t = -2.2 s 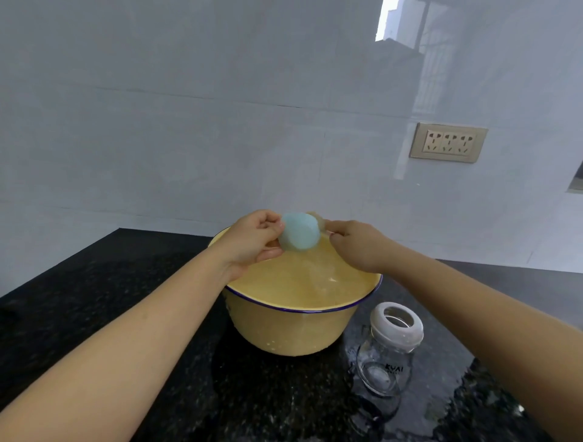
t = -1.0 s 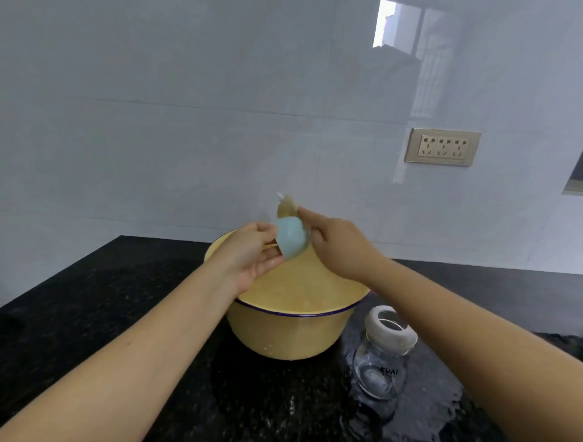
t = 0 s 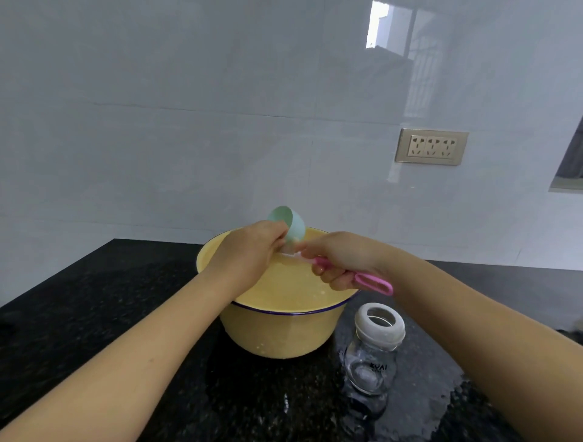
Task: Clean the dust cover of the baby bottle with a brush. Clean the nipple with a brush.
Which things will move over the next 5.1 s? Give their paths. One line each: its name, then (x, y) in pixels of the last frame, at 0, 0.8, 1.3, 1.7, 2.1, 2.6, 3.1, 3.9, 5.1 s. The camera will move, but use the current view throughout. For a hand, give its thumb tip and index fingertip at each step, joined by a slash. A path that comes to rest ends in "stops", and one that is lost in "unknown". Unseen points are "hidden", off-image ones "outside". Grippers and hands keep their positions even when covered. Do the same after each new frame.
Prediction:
light blue dust cover: (288, 224) (285, 269) (280, 248) (283, 247) (299, 250) (289, 289) (306, 377) (300, 387) (300, 387)
pink-handled sponge brush: (323, 263) (320, 267) (294, 293) (294, 293) (294, 293) (294, 293) (294, 293) (294, 293) (307, 249)
left hand: (282, 232)/(275, 240) (282, 252)/(283, 259) (258, 234)/(267, 242) (266, 240)/(276, 239) (278, 248)/(270, 243) (300, 318)/(275, 269) (305, 415)/(299, 351) (278, 380)/(283, 347) (262, 271)/(265, 262)
right hand: (296, 250)/(297, 254) (309, 254)/(289, 247) (292, 266)/(291, 223) (276, 258)/(279, 224) (296, 273)/(306, 229) (286, 334)/(309, 275) (337, 315)/(316, 300) (327, 292)/(308, 282) (338, 241)/(317, 233)

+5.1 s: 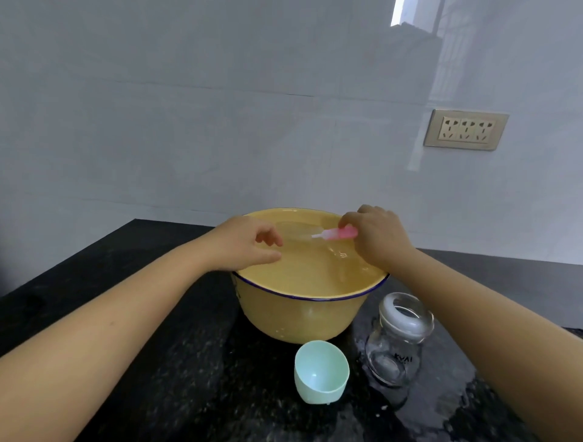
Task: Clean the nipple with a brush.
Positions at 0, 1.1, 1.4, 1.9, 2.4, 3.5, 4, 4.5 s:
pink-handled sponge brush: (332, 234) (342, 235) (342, 234) (343, 234) (343, 234) (341, 242) (335, 233) (335, 211)
clear silicone nipple: hidden hidden hidden hidden (299, 247) (281, 257) (276, 236) (281, 236)
left hand: (283, 255)/(286, 247) (312, 285)/(320, 263) (332, 287)/(349, 262) (305, 265)/(321, 269) (296, 254)/(307, 251) (276, 274)/(288, 255) (294, 256)/(287, 243) (294, 252)/(285, 235)
right hand: (361, 227)/(339, 219) (352, 231)/(348, 227) (352, 231)/(347, 226) (357, 231)/(346, 226) (358, 232)/(347, 227) (326, 239)/(334, 229) (329, 227)/(327, 217) (328, 207)/(334, 203)

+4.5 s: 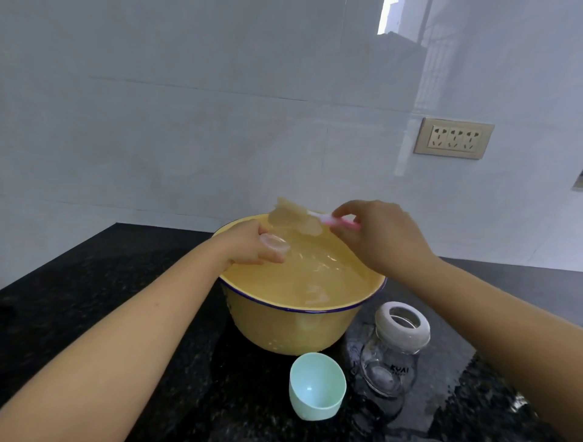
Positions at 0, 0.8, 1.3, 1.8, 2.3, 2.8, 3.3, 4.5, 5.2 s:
pink-handled sponge brush: (335, 221) (328, 255) (335, 248) (335, 252) (332, 248) (327, 251) (326, 254) (317, 264) (345, 250)
clear silicone nipple: (274, 243) (283, 252) (288, 255) (289, 245) (290, 247) (291, 246) (290, 256) (278, 263) (296, 240)
left hand: (287, 259)/(278, 242) (290, 260)/(292, 246) (298, 276)/(302, 250) (299, 264)/(303, 239) (299, 267)/(303, 240) (299, 265)/(304, 239) (295, 272)/(301, 250) (279, 283)/(279, 254) (302, 247)/(288, 220)
right hand: (324, 215)/(329, 210) (320, 247)/(334, 260) (328, 252)/(332, 246) (331, 249)/(333, 263) (327, 239)/(333, 240) (316, 249)/(331, 260) (321, 244)/(329, 266) (328, 261)/(336, 272) (343, 243)/(313, 227)

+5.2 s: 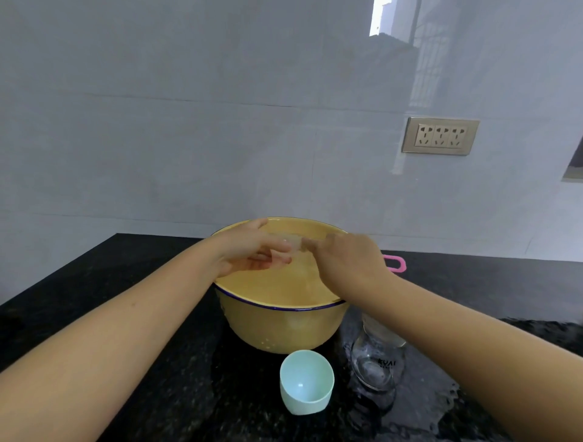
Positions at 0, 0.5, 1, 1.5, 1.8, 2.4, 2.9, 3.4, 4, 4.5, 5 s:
pink-handled sponge brush: (332, 250) (333, 231) (285, 221) (303, 224) (308, 227) (320, 232) (306, 236) (309, 233) (283, 234) (312, 251) (300, 302)
clear silicone nipple: (286, 242) (274, 234) (278, 234) (289, 231) (281, 230) (282, 221) (294, 235) (289, 248) (277, 240) (271, 244) (295, 229)
left hand: (291, 248)/(278, 223) (275, 218)/(277, 229) (276, 222)/(290, 226) (279, 220)/(290, 230) (275, 220)/(289, 222) (283, 227)/(289, 221) (284, 228)/(299, 237) (274, 239)/(284, 251) (279, 230)/(284, 247) (257, 231)/(264, 246) (282, 231)/(292, 227)
right hand: (329, 243)/(301, 228) (324, 228)/(312, 200) (302, 236)/(286, 199) (323, 230)/(300, 207) (311, 223)/(290, 193) (323, 224)/(302, 203) (308, 232)/(285, 205) (324, 232)/(300, 207) (314, 245)/(286, 207) (321, 247)/(305, 225) (281, 233)/(279, 207)

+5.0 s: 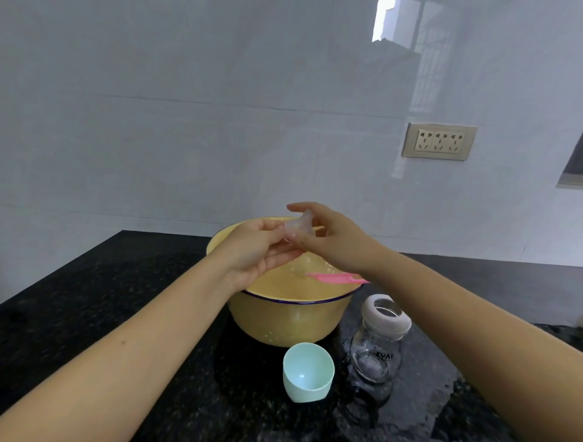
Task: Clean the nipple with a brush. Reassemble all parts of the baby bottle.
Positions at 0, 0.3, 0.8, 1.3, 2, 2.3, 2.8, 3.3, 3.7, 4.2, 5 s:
light blue dust cover: (308, 372) (308, 372) (308, 372) (308, 372) (305, 374) (287, 376) (290, 384) (298, 396) stops
clear silicone nipple: (299, 228) (308, 228) (323, 242) (385, 267) (394, 299) (379, 311) (359, 333) (364, 334) (383, 318) (368, 334) (342, 356)
clear glass baby bottle: (376, 349) (376, 349) (376, 349) (376, 349) (380, 352) (367, 369) (345, 402) stops
white bottle collar ring: (386, 314) (386, 314) (386, 314) (386, 314) (391, 319) (377, 333) (356, 364) (355, 366) (355, 357) (335, 337) (318, 330)
left hand: (287, 230)/(296, 226) (293, 232)/(291, 236) (276, 256)/(279, 262) (283, 339)/(290, 340) (311, 396)/(305, 385) (288, 397)/(288, 371) (293, 404)/(291, 349) (358, 391)/(346, 318) (367, 384)/(353, 325) (344, 362)/(321, 301) (318, 343)/(305, 291)
right hand: (286, 231)/(284, 207) (295, 233)/(309, 244) (314, 237)/(337, 262) (378, 250)/(357, 243) (365, 342)/(376, 295) (357, 356)/(363, 312) (331, 392)/(336, 326) (366, 335)/(355, 317) (403, 321)/(387, 312) (378, 335)/(380, 331) (336, 357)/(352, 359)

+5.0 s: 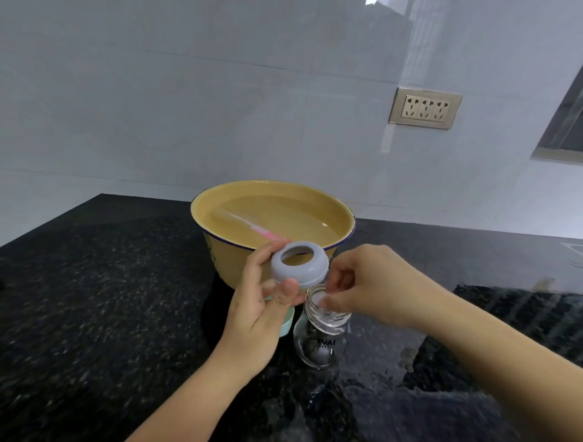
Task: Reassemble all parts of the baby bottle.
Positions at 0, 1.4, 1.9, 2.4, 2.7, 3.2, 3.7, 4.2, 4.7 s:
clear silicone nipple: (322, 299) (325, 350) stops
white bottle collar ring: (300, 263) (334, 294) (331, 296) (331, 296) stops
left hand: (300, 276)/(288, 239) (344, 340)/(318, 263) (344, 338)/(317, 264) (342, 340)/(322, 271) (343, 339)/(319, 269) (343, 340)/(321, 271) (344, 339)/(319, 269) (339, 339)/(322, 279) (337, 337)/(312, 262)
right hand: (316, 300)/(331, 301) (330, 322)/(330, 269) (326, 304)/(307, 283) (320, 298)/(305, 273) (313, 293)/(325, 269) (328, 313)/(312, 274) (315, 310)/(306, 265) (322, 315)/(301, 280) (308, 307)/(314, 282)

